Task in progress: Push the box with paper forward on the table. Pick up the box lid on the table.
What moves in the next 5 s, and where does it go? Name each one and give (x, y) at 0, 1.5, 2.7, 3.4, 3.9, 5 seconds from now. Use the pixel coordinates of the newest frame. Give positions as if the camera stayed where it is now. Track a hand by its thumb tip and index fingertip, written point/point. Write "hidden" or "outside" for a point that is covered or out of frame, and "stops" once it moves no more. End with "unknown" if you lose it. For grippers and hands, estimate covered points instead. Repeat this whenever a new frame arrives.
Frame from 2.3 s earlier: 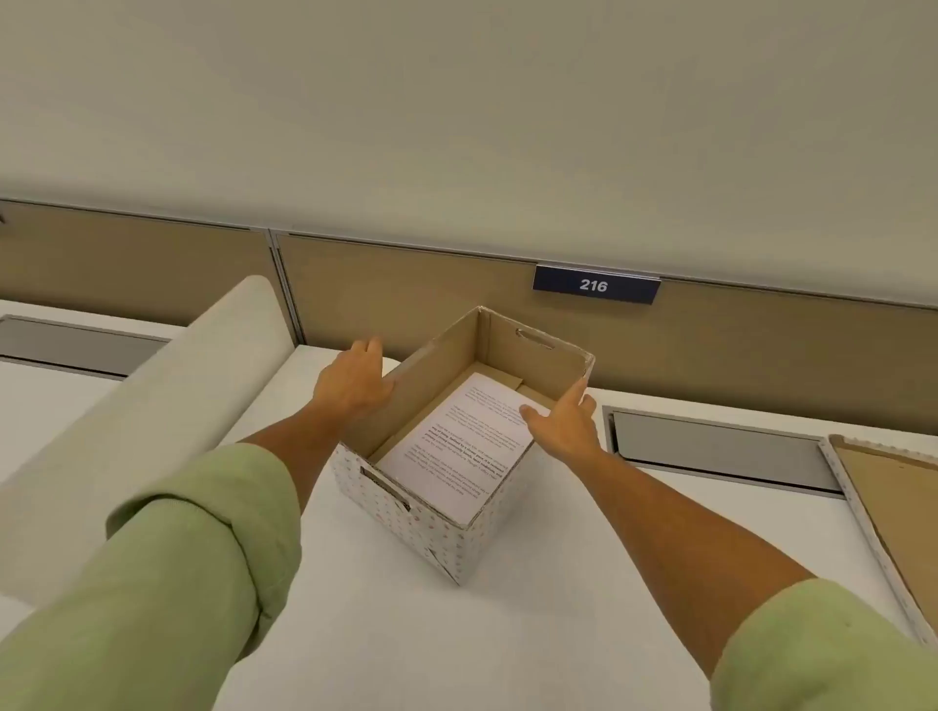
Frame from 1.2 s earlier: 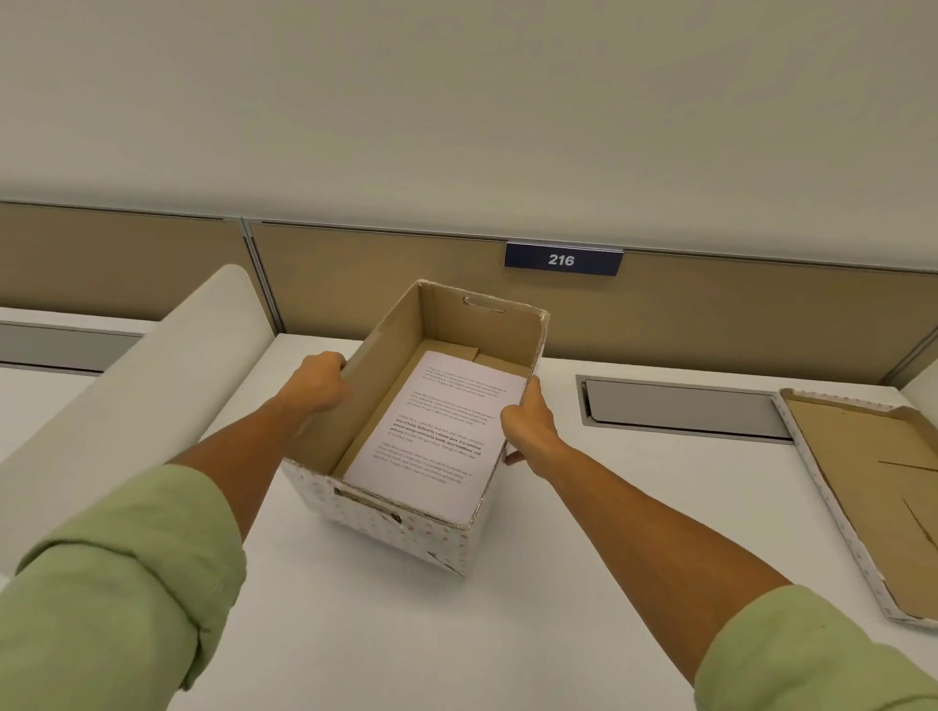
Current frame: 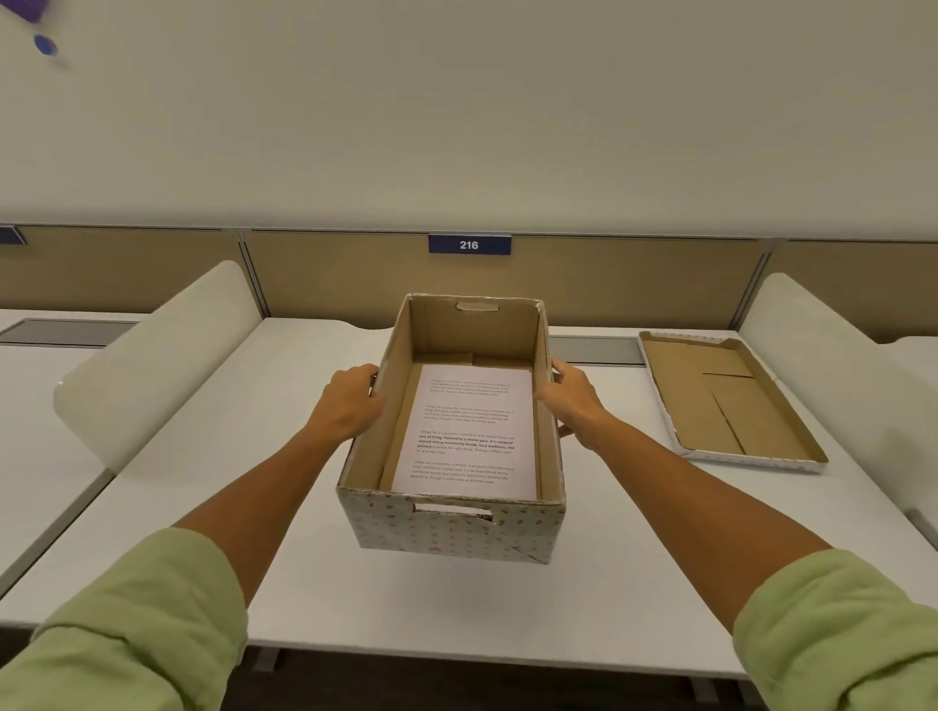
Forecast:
heart-patterned cardboard box with paper: (463, 432) (477, 473) (436, 440) stops
left hand: (389, 386)/(382, 381) (407, 429)/(400, 418) (612, 408)/(586, 368) (685, 383)/(663, 344) (701, 378)/(679, 352) (699, 394)/(676, 372)
right hand: (530, 380)/(532, 363) (534, 424)/(540, 401) (676, 417)/(709, 388) (747, 392)/(789, 367) (782, 386)/(822, 362) (779, 399)/(802, 388)

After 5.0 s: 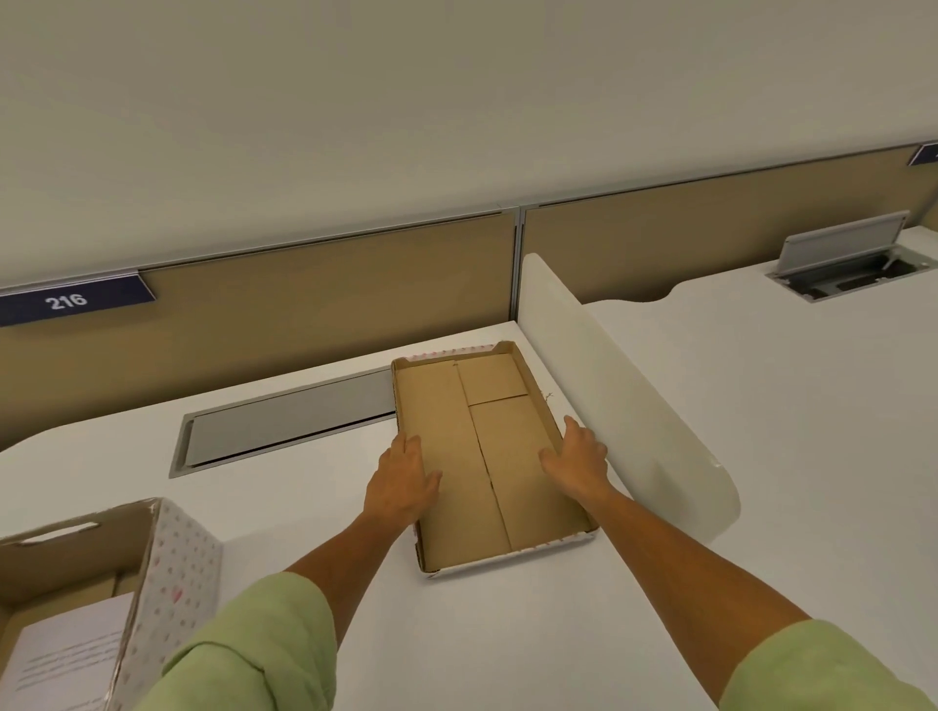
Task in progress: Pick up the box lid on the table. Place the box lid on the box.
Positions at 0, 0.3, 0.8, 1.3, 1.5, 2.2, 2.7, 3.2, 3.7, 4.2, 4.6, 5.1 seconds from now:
heart-patterned box lid: (482, 452) (483, 452) (480, 455) (482, 474) (475, 494) (430, 571) (406, 645) outside outside outside outside outside
left hand: (442, 468)/(416, 434) (445, 457)/(402, 423) (411, 471)/(405, 437) (405, 491)/(414, 465) (393, 506)/(403, 482) (321, 571)/(338, 518) (316, 652)/(318, 577) outside outside unknown
right hand: (539, 446)/(566, 417) (535, 442)/(560, 418) (552, 448)/(556, 433) (563, 475)/(570, 453) (561, 498)/(572, 475) (531, 608)/(555, 568) (525, 706)/(555, 636) outside outside unknown

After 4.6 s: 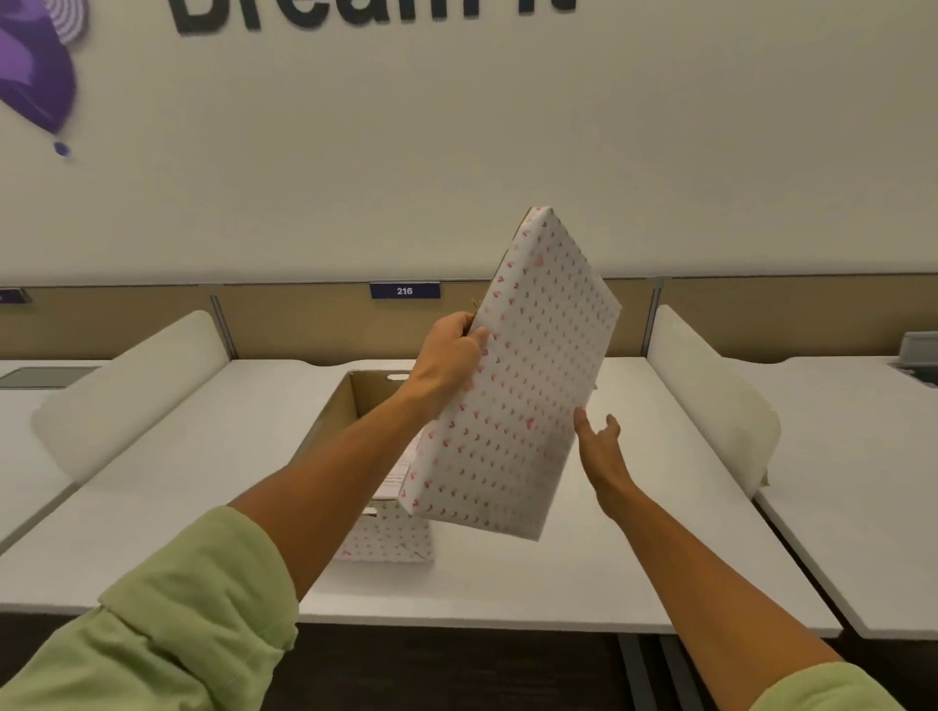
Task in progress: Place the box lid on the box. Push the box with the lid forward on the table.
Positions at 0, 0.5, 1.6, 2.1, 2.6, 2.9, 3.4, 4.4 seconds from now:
heart-patterned box lid: (513, 381) (451, 371) (368, 410) (372, 422) (374, 429) (375, 436) stops
left hand: (487, 326)/(493, 334) (391, 304)/(374, 278) (326, 377)/(318, 363) (331, 397)/(321, 384) (330, 404)/(322, 392) (331, 411)/(324, 398) (360, 407)/(357, 389) (337, 397)/(329, 386)
right hand: (575, 403)/(607, 411) (503, 381)/(522, 387) (393, 397)/(431, 399) (394, 408)/(438, 407) (400, 418)/(443, 413) (400, 427)/(442, 423) (375, 408)/(419, 392) (398, 407)/(433, 389)

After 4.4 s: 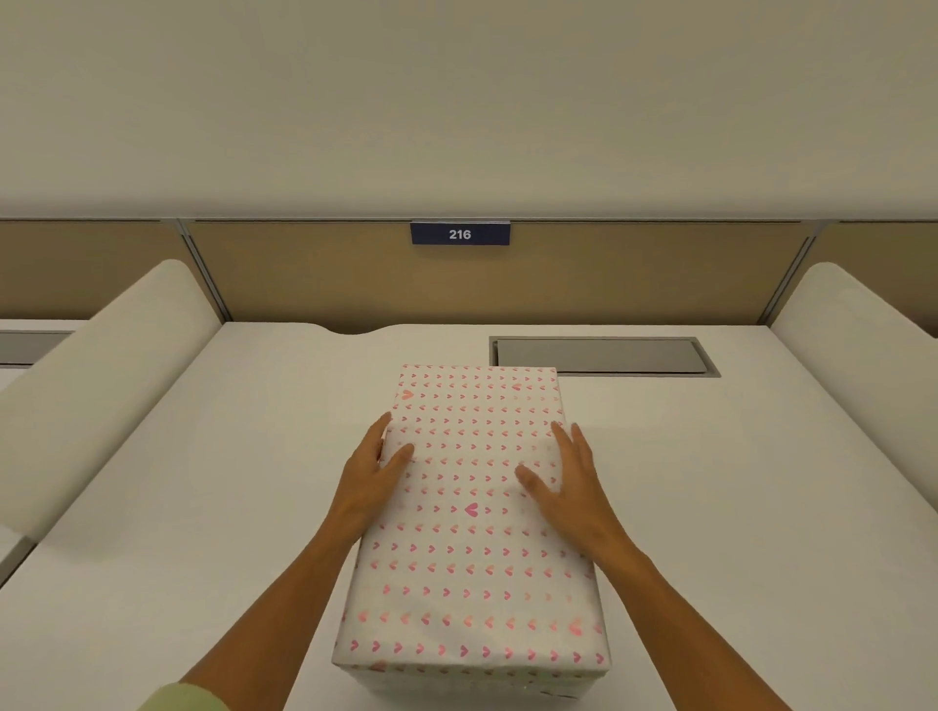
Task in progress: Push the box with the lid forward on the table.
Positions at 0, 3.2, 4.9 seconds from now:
heart-patterned cardboard box with paper: (472, 688) (181, 446) (171, 457)
heart-patterned box lid: (473, 509) (223, 325) (185, 359)
left hand: (410, 440)/(390, 413) (135, 291)/(166, 321) (132, 330)/(128, 347)
right hand: (515, 465)/(554, 421) (312, 310)/(312, 343) (260, 343)/(266, 371)

